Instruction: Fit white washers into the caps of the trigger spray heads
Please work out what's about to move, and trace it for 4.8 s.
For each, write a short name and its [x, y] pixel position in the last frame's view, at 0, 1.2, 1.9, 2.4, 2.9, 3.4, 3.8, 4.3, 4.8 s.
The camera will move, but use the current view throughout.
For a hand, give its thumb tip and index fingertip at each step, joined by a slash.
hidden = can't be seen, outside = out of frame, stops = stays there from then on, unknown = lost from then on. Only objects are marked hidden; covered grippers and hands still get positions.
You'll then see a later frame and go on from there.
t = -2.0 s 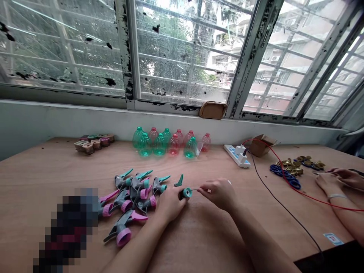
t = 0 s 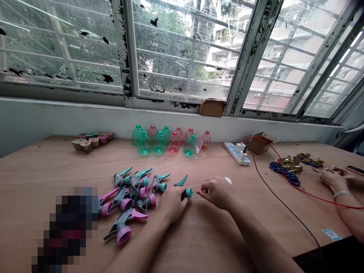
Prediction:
metal tweezers: [198, 192] [197, 191] [197, 193] [196, 189] [196, 192] [197, 193] [195, 187] [193, 187] [198, 191]
white washer: hidden hidden [191, 194] [188, 190] [189, 194] [190, 194] [186, 188] [186, 189] [190, 193]
left hand: [186, 198]/[189, 198] [185, 197]/[188, 198] [187, 198]/[191, 200] [188, 194]/[189, 196] [184, 197]/[190, 197] [185, 198]/[192, 196] [186, 192]/[186, 196] [186, 193]/[184, 196] [184, 196]/[192, 191]
right hand: [198, 191]/[205, 196] [196, 190]/[203, 194] [196, 194]/[203, 196] [196, 190]/[201, 193] [196, 191]/[203, 194] [195, 193]/[201, 195] [196, 187]/[197, 189] [195, 189]/[195, 190] [200, 190]/[201, 193]

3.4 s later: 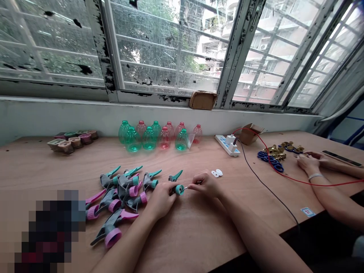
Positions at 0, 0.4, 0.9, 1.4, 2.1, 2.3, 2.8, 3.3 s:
metal tweezers: [189, 187] [187, 182] [184, 182] [189, 185] [188, 194] [189, 196] [205, 175] [197, 172]
white washer: [181, 190] [178, 184] [177, 184] [182, 188] [189, 201] [190, 203] [204, 176] hidden
left hand: [177, 193]/[184, 190] [177, 188]/[178, 192] [177, 188]/[176, 192] [176, 192]/[184, 186] [175, 188]/[176, 189] stops
right hand: [187, 188]/[193, 189] [187, 182]/[189, 183] [186, 184]/[186, 185] [191, 185]/[193, 187] [192, 208]/[188, 200] [192, 210]/[190, 202] [205, 180]/[205, 179] [195, 174]/[194, 173]

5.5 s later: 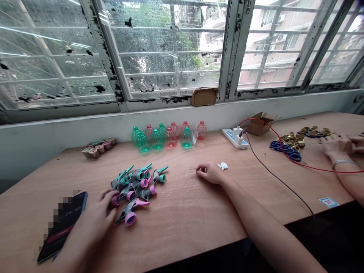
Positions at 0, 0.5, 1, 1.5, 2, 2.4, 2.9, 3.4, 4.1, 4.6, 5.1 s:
grey and teal spray head: hidden hidden [129, 176] [129, 176] [129, 177] [126, 174] [125, 170] [144, 171] [189, 189] [185, 182] [183, 182]
metal tweezers: [196, 170] [196, 170] [196, 169] [196, 170] [196, 171] [196, 171] [196, 161] stops
white washer: hidden hidden hidden hidden hidden hidden hidden hidden [215, 168] [207, 169] [183, 182]
left hand: [115, 206]/[118, 194] [136, 185]/[138, 175] [132, 175]/[130, 174] [130, 180]/[128, 173] [135, 177]/[132, 174] [126, 177]/[128, 171] [129, 171]/[128, 166] [147, 176]/[147, 169] [190, 197]/[193, 193] [185, 188]/[188, 183] [185, 186]/[189, 180]
right hand: [198, 173]/[197, 173] [198, 173]/[197, 173] [199, 172]/[198, 174] [198, 172]/[198, 174] [198, 172]/[197, 174] [198, 172]/[198, 174] [203, 167]/[199, 166] [199, 166]/[197, 165] [217, 170]/[213, 169] [204, 170]/[206, 170] [183, 182]/[183, 181]

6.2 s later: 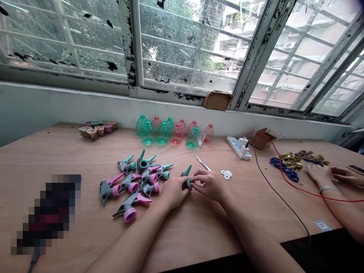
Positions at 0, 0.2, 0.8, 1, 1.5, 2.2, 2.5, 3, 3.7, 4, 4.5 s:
right hand: [192, 184]/[190, 184] [192, 183]/[189, 184] [195, 182]/[190, 183] [195, 185]/[190, 186] [193, 188]/[188, 188] [191, 187]/[188, 184] [192, 186]/[191, 186] [191, 188]/[191, 188] [224, 172]/[223, 172] [218, 167]/[219, 170] [193, 188]/[192, 188]

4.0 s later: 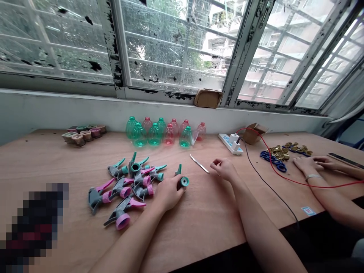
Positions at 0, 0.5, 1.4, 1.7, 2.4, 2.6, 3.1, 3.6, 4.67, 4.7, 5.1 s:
grey and teal spray head: [183, 180] [181, 178] [185, 162] [193, 157] stops
grey and teal spray head: [135, 167] [135, 167] [133, 162] [126, 159] [182, 182] stops
white washer: hidden hidden hidden hidden [192, 178] [188, 179] [185, 183] hidden [187, 183] stops
left hand: [184, 187]/[186, 180] [183, 185]/[185, 175] [135, 172]/[143, 166] [132, 165]/[137, 157] [184, 187]/[190, 180] [185, 187]/[193, 177] [185, 188]/[191, 172] [186, 188]/[195, 175] stops
right hand: [211, 165]/[212, 167] [187, 188]/[186, 188] [185, 174]/[185, 176] [191, 168]/[191, 170] [190, 178]/[193, 178] [188, 181]/[191, 178] [186, 182]/[186, 181] [187, 183]/[186, 185] [190, 188]/[187, 187] stops

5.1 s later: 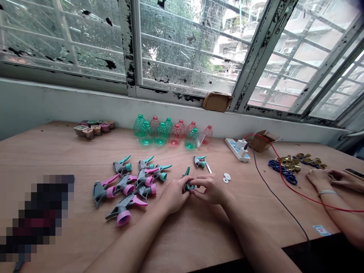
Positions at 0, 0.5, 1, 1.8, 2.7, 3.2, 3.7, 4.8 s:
grey and teal spray head: [160, 174] [160, 174] [160, 174] [161, 170] [166, 166] [184, 182] stops
grey and teal spray head: [188, 184] [189, 184] [187, 167] [192, 163] stops
white washer: hidden hidden hidden hidden [225, 175] [224, 175] [225, 176] [187, 183]
left hand: [190, 192]/[198, 179] [189, 192]/[196, 174] [186, 186]/[191, 173] [170, 179]/[178, 174] [172, 176]/[181, 167] [187, 189]/[193, 179] stops
right hand: [193, 191]/[190, 187] [193, 190]/[192, 182] [191, 174]/[190, 168] [227, 173]/[226, 172] [223, 177]/[225, 176] [224, 175]/[224, 175] [225, 182]/[228, 179] [188, 181]/[189, 181]

